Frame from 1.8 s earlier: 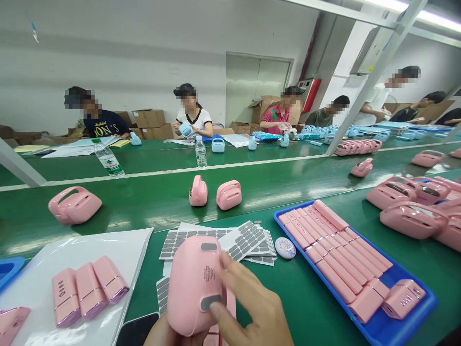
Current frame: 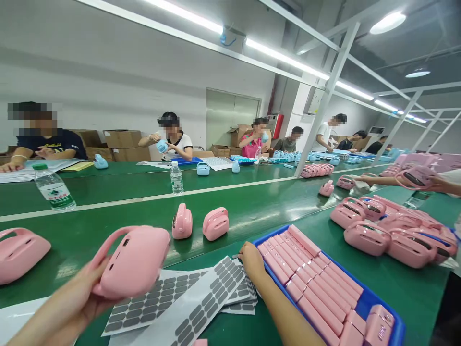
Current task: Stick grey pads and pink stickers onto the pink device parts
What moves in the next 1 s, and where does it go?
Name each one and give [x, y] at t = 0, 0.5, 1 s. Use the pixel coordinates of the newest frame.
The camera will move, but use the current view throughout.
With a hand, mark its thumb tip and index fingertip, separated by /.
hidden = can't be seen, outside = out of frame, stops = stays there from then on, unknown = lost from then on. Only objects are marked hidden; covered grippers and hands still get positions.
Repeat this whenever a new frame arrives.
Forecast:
pink speaker with handle: [133, 261] [136, 241] [133, 246]
sheet of grey pads: [198, 306] [198, 306] [198, 293]
left hand: [125, 260]/[124, 248] [126, 231]/[136, 230] [121, 230]/[125, 229]
right hand: [236, 253]/[238, 252] [238, 248]/[237, 250] [225, 290]/[219, 257]

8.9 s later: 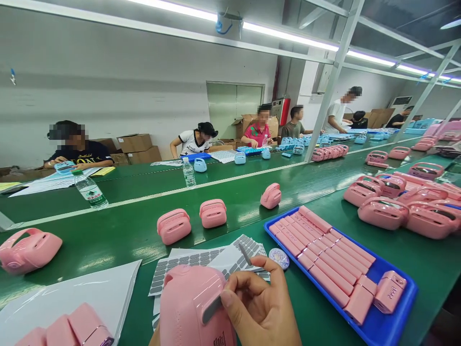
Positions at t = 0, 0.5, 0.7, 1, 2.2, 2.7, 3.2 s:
pink speaker with handle: hidden hidden hidden [184, 307] [188, 307] [192, 307] [176, 285]
sheet of grey pads: [232, 258] [232, 258] [232, 258] [232, 258] [232, 258] [232, 258] [220, 272]
grey oval pad: [212, 309] [204, 300] [198, 285] [193, 271] [193, 266] [202, 271] hidden
grey oval pad: [245, 253] [243, 250] [225, 309] outside [198, 343] [209, 343] hidden
right hand: [224, 283]/[250, 263] [225, 280]/[247, 259] [233, 292]/[235, 292] [216, 335]/[216, 336] [212, 320]/[213, 273] [225, 292]/[223, 256] [229, 257]/[219, 252]

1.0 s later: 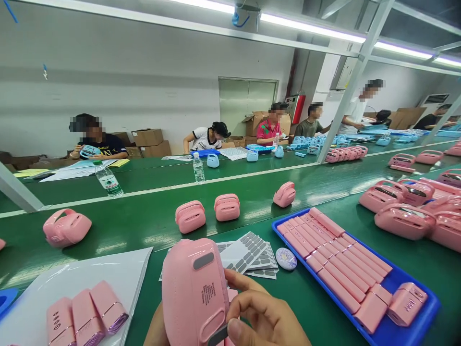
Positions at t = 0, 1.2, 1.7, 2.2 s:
pink speaker with handle: [194, 293] [197, 294] [203, 293] [186, 273]
sheet of grey pads: [240, 254] [240, 254] [240, 254] [229, 265]
grey oval pad: [218, 335] [208, 327] [218, 329] hidden
left hand: [196, 272]/[199, 293] [181, 282]/[194, 273] unknown
right hand: [227, 321]/[226, 323] [222, 307]/[222, 264] [236, 283]/[231, 250] [237, 252]/[227, 246]

